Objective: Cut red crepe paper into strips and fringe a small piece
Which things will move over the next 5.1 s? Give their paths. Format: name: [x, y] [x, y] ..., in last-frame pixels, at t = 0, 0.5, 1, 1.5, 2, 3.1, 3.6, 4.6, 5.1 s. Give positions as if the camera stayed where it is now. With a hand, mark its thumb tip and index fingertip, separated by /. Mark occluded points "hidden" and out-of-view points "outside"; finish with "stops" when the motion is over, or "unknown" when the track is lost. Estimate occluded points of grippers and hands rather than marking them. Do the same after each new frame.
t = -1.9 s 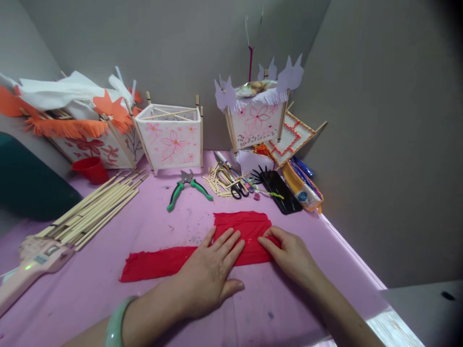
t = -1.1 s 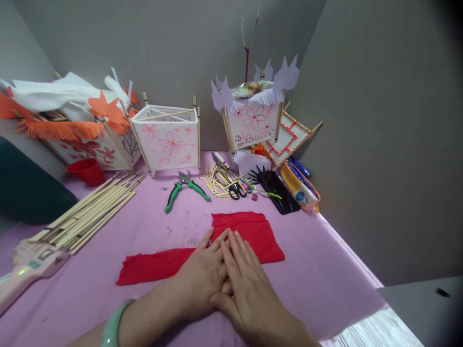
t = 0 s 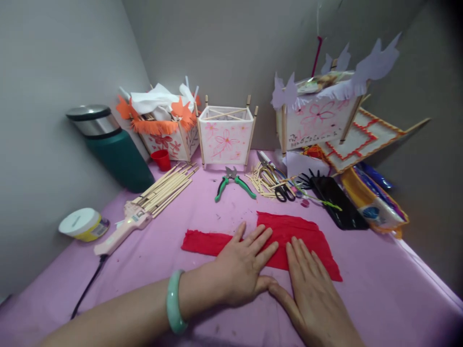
black-handled scissors: [280, 188] [280, 188] [280, 188] [280, 188] [280, 188] [279, 184] [288, 195] [316, 207] [320, 247]
right hand: [269, 287]/[287, 247] [273, 285]/[287, 245] [269, 279]/[282, 243] [262, 283]/[275, 244] [299, 278]/[310, 243] [279, 193]/[284, 187] [288, 196]/[290, 196] [318, 214]/[298, 199] [325, 252]/[302, 237]

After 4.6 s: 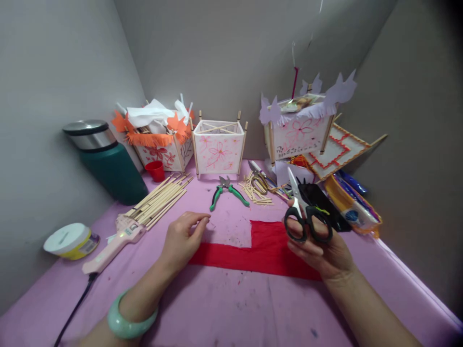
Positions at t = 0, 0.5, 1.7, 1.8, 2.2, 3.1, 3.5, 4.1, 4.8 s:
black-handled scissors: [302, 212] [307, 249] [284, 319] [282, 326] [277, 321] [267, 296] stops
red crepe paper strip: [218, 256] [218, 256] [218, 256] [218, 256] [218, 256] [218, 256] [218, 256] [218, 256] [197, 254]
left hand: [205, 219]/[211, 219] [195, 214]/[198, 214] [246, 269]/[241, 274] [245, 269]/[241, 275] [242, 263]/[241, 271] [246, 264]/[245, 271] stops
right hand: [304, 219]/[286, 205] [312, 253]/[292, 241] unknown

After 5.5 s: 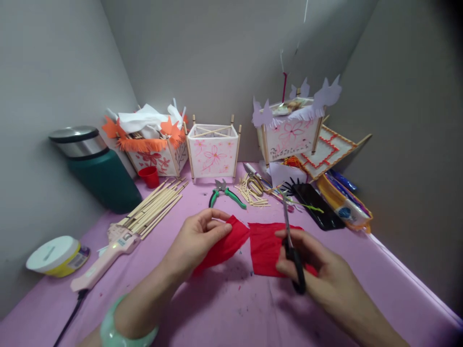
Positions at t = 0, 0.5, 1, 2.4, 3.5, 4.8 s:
black-handled scissors: [292, 250] [257, 210] [279, 197] [252, 220] [247, 224] [242, 232]
red crepe paper strip: [223, 246] [234, 242] [234, 208] [231, 225] [228, 224] [206, 206]
left hand: [235, 225]/[230, 223] [241, 230]/[242, 214] [213, 206]/[207, 210] [226, 209]/[219, 202] [233, 221]/[232, 209] [206, 202]/[195, 184]
right hand: [271, 257]/[274, 238] [246, 217]/[248, 205] [264, 198]/[270, 193] [237, 223]/[242, 214] [234, 226]/[238, 219] [231, 234]/[229, 228]

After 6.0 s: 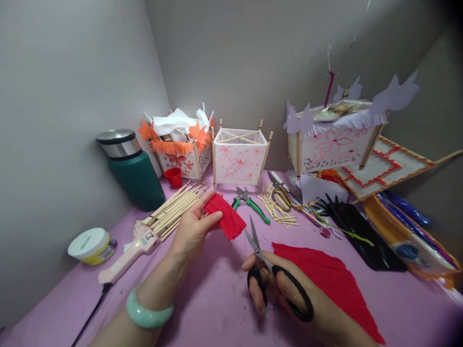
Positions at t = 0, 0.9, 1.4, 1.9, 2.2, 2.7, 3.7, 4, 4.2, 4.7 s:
red crepe paper strip: [225, 217] [231, 221] [230, 220] [237, 227] [237, 228] [234, 226] [237, 232] [240, 235] [240, 237] [235, 235]
left hand: [226, 211]/[215, 190] [230, 215]/[221, 190] [229, 215]/[221, 189] [237, 223]/[229, 196] [238, 224]/[231, 197] [233, 218]/[230, 199] [238, 224]/[229, 192] [241, 228]/[233, 194] [242, 228]/[232, 195] [235, 220]/[229, 197]
right hand: [277, 273]/[246, 270] [273, 270]/[250, 270] [262, 271]/[249, 271] [275, 269]/[249, 269] [270, 267]/[250, 268] [251, 279]/[248, 271] [271, 270]/[251, 278] [272, 270]/[253, 280] [264, 269]/[254, 280] [250, 278]/[248, 278]

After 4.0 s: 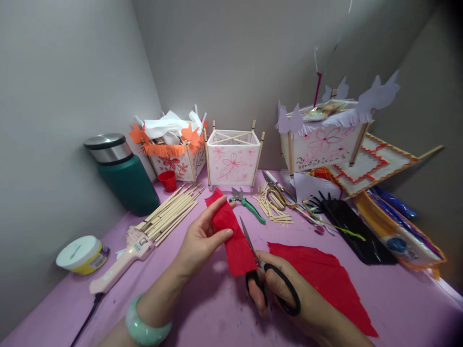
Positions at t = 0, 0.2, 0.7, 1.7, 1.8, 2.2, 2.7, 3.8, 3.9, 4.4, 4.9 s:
red crepe paper strip: [234, 237] [234, 238] [229, 237] [236, 247] [237, 249] [238, 251] [238, 252] [238, 259] [239, 260] [245, 265] [243, 264]
left hand: [235, 229]/[226, 196] [235, 229]/[226, 196] [229, 222]/[223, 198] [239, 233]/[231, 198] [240, 235]/[232, 199] [243, 239]/[235, 201] [235, 229]/[230, 203] [237, 230]/[232, 205] [238, 231]/[233, 204] [242, 237]/[236, 207] [239, 234]/[234, 208]
right hand: [264, 271]/[248, 281] [258, 270]/[249, 281] [244, 280]/[243, 280] [251, 275]/[246, 276] [253, 274]/[245, 273] [254, 273]/[246, 271] [249, 279]/[245, 278] [251, 279]/[245, 278] [255, 279]/[245, 279] [260, 275]/[241, 269] [256, 278]/[244, 275]

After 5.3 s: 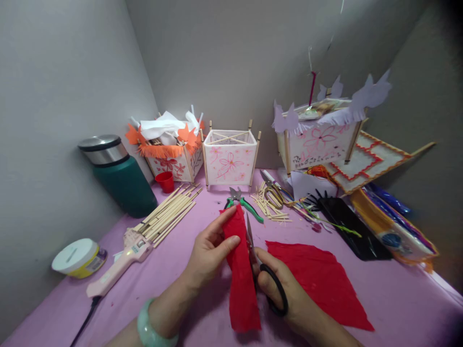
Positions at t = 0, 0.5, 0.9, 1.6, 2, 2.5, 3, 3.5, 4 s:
black-handled scissors: [260, 267] [260, 265] [260, 264] [261, 263] [262, 262] [262, 262] [262, 263] [265, 260] [301, 228]
left hand: [240, 236]/[234, 208] [242, 239]/[236, 209] [242, 240]/[237, 210] [237, 232]/[239, 214] [237, 232]/[239, 213] [241, 234]/[243, 217] [240, 235]/[244, 217] [241, 235]/[245, 219] [238, 235]/[239, 218]
right hand: [258, 273]/[243, 273] [257, 271]/[244, 274] [261, 270]/[246, 274] [264, 271]/[245, 268] [259, 266]/[248, 269] [261, 263]/[247, 261] [259, 263]/[249, 262] [261, 260]/[249, 259] [301, 222]/[285, 221]

